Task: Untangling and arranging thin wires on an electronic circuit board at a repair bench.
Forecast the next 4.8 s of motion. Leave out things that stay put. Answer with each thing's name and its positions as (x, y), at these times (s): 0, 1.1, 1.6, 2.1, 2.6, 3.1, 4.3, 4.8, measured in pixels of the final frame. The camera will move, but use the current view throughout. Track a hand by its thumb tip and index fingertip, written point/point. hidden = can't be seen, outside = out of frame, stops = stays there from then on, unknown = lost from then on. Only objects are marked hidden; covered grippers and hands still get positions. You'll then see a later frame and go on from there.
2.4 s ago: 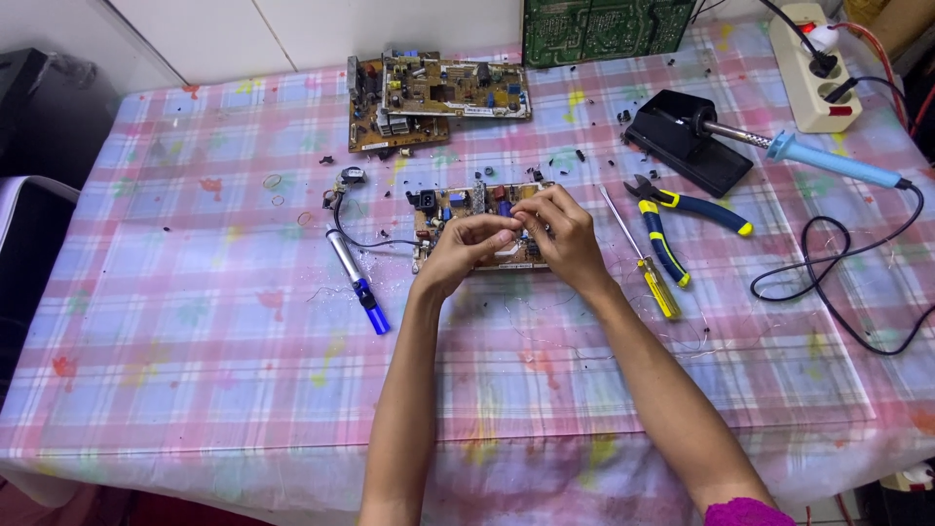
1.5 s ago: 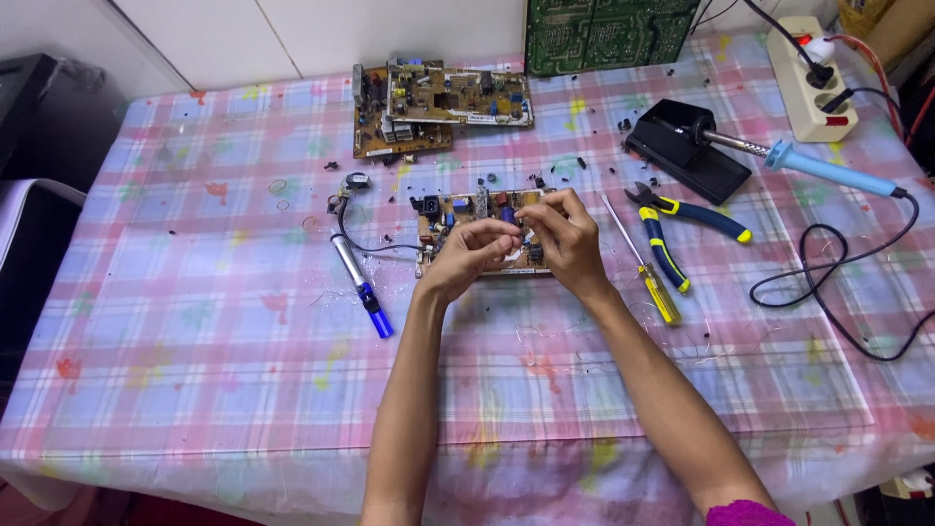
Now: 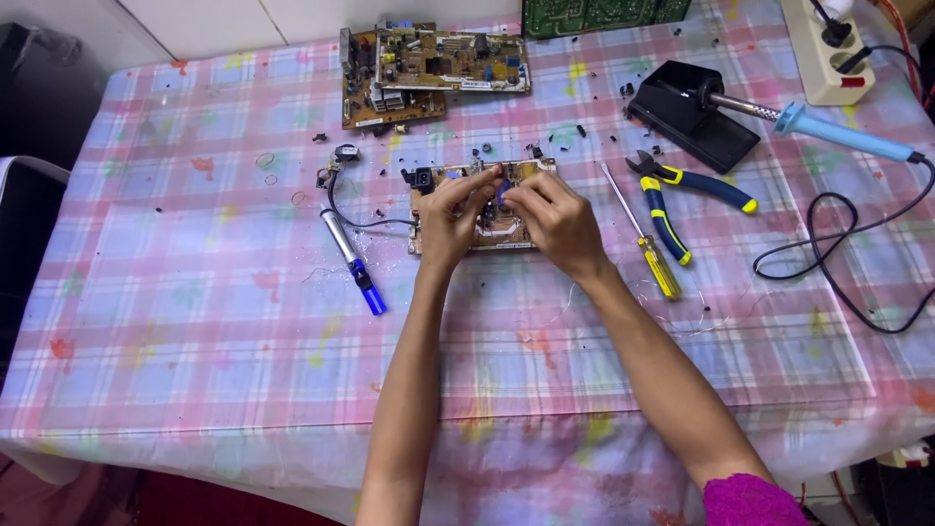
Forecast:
left hand: (494, 186)/(499, 168) (511, 215)/(518, 196) (498, 194)/(507, 194) (500, 192)/(507, 193) (509, 196)/(512, 195) (501, 198)/(507, 191) (510, 197)/(508, 187) (497, 193)/(499, 190)

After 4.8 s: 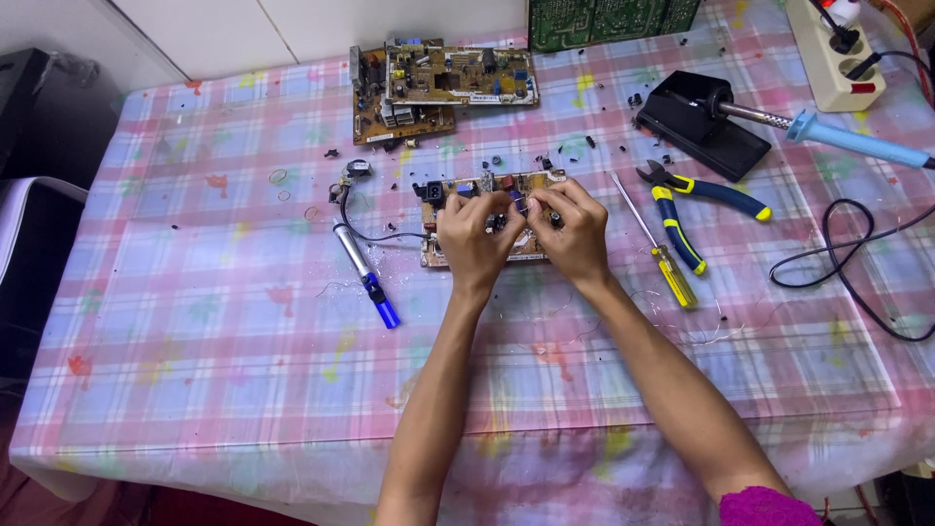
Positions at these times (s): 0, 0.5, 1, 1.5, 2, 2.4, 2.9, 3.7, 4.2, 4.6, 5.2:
thin wire strand: (522, 202) (519, 194) (519, 196) (524, 198) (521, 197) (531, 203) (523, 198) (531, 214) (528, 220) (530, 215) (502, 204)
left hand: (510, 206)/(512, 203) (506, 202)/(508, 199) (511, 202)/(513, 199) (517, 204)/(519, 201) (516, 192)/(529, 195) (536, 213)/(532, 196) (523, 201)/(527, 191) (538, 233)/(534, 210) (530, 235)/(528, 216) (527, 230)/(532, 215) (502, 196)/(501, 174)
right hand: (532, 198)/(528, 198) (534, 194)/(523, 184) (527, 199)/(520, 189) (533, 198)/(526, 193) (531, 196)/(523, 194) (531, 196)/(523, 195) (532, 196)/(524, 193) (530, 207)/(528, 207) (525, 209)/(521, 209) (530, 206)/(526, 203) (510, 223)/(504, 216)

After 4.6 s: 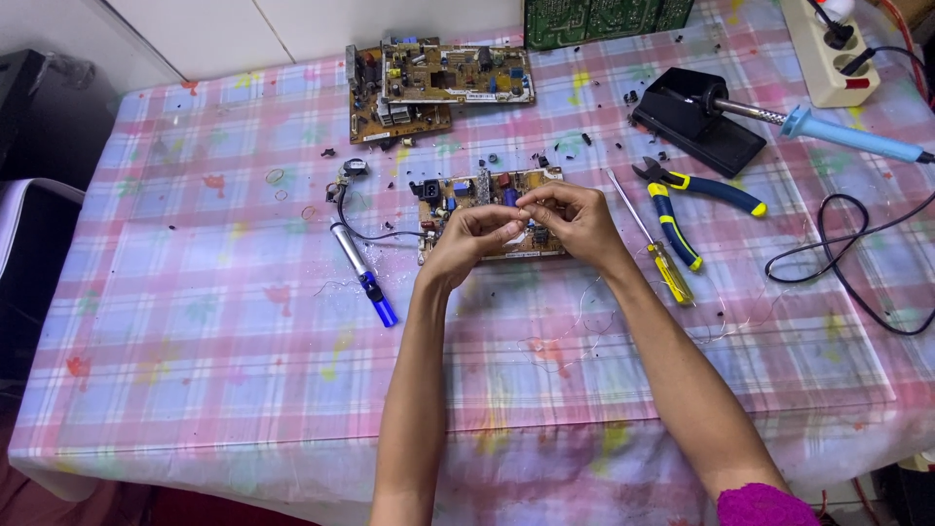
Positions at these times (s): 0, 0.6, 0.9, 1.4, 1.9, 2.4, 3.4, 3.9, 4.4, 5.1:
thin wire strand: (526, 213) (498, 202) (523, 196) (525, 195) (524, 198) (512, 200) (524, 202) (526, 201) (502, 207) (531, 202)
left hand: (523, 228)/(528, 213) (498, 195)/(497, 172) (513, 207)/(521, 200) (521, 204)/(521, 188) (515, 199)/(522, 197) (511, 201)/(510, 181) (526, 213)/(526, 195) (518, 217)/(526, 207) (500, 198)/(498, 183) (527, 220)/(533, 205)
right hand: (526, 205)/(521, 202) (506, 222)/(500, 215) (530, 198)/(525, 194) (532, 189)/(526, 188) (535, 188)/(529, 186) (516, 209)/(510, 206) (521, 200)/(519, 196) (532, 195)/(529, 193) (500, 219)/(499, 222) (534, 186)/(528, 189)

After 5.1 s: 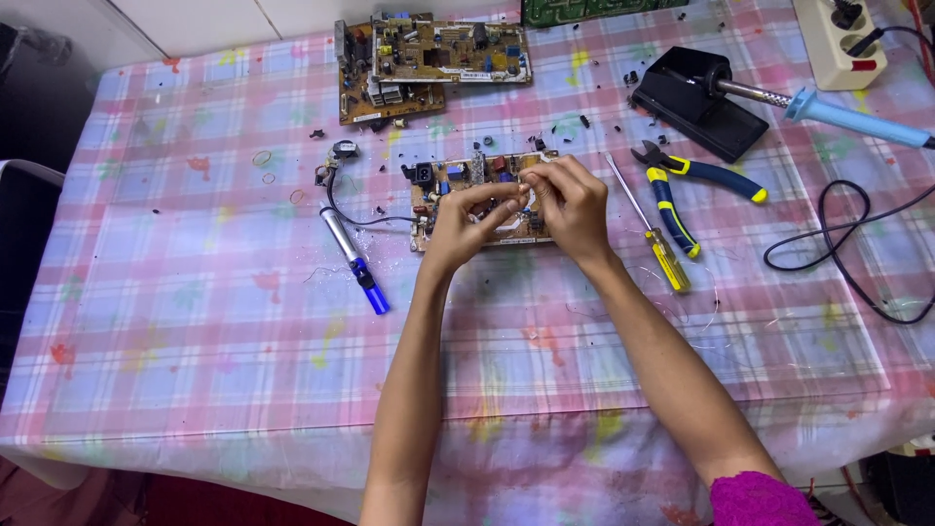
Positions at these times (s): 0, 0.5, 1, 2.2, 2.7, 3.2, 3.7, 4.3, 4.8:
thin wire strand: (526, 187) (514, 183) (499, 189) (513, 179) (497, 191) (525, 190) (495, 194) (511, 184) (501, 180)
left hand: (521, 205)/(527, 190) (499, 195)/(510, 184) (495, 182)/(495, 163) (502, 193)/(510, 183) (498, 182)/(500, 166) (519, 204)/(519, 197) (491, 175)/(490, 161) (515, 189)/(518, 177) (498, 178)/(498, 162)
right hand: (529, 170)/(522, 173) (522, 184)/(518, 179) (508, 195)/(504, 197) (522, 183)/(520, 177) (499, 207)/(495, 206) (528, 176)/(525, 178) (497, 206)/(495, 200) (517, 190)/(509, 192) (508, 202)/(494, 193)

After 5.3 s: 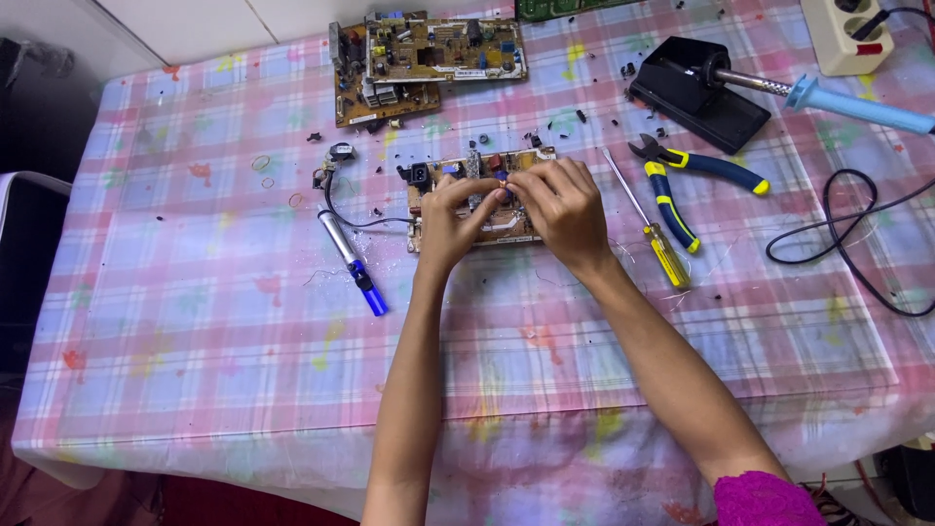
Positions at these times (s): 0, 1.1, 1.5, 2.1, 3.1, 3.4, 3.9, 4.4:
left hand: (506, 193)/(506, 185) (473, 176)/(471, 162) (489, 185)/(488, 184) (477, 176)/(483, 174) (476, 178)/(483, 180) (510, 209)/(511, 193) (500, 189)/(502, 173) (507, 195)/(516, 188)
right hand: (511, 182)/(512, 179) (503, 195)/(496, 175) (514, 176)/(509, 162) (538, 162)/(533, 162) (501, 194)/(495, 182) (516, 177)/(515, 174) (504, 190)/(503, 192) (517, 179)/(516, 176)

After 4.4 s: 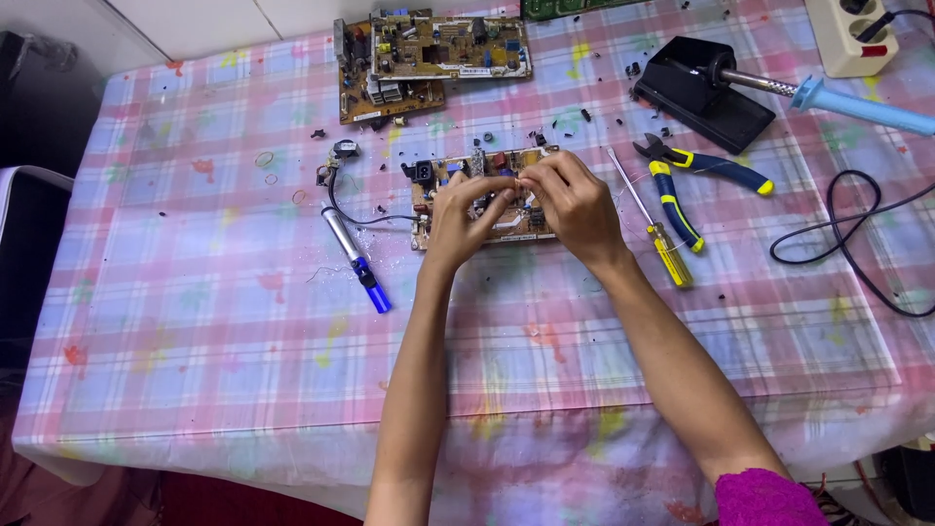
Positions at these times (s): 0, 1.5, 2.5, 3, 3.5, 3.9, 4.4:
thin wire strand: (520, 183) (512, 177) (498, 180) (510, 170) (534, 175) (535, 152) (529, 164)
left hand: (513, 193)/(522, 186) (504, 183)/(509, 174) (496, 174)/(492, 163) (495, 183)/(491, 170) (519, 198)/(529, 197) (471, 172)/(475, 169) (469, 169)/(468, 165)
right hand: (524, 177)/(522, 174) (521, 177)/(513, 172) (505, 200)/(499, 190) (526, 170)/(518, 165) (541, 160)/(537, 155) (567, 144)/(558, 137) (545, 157)/(546, 158)

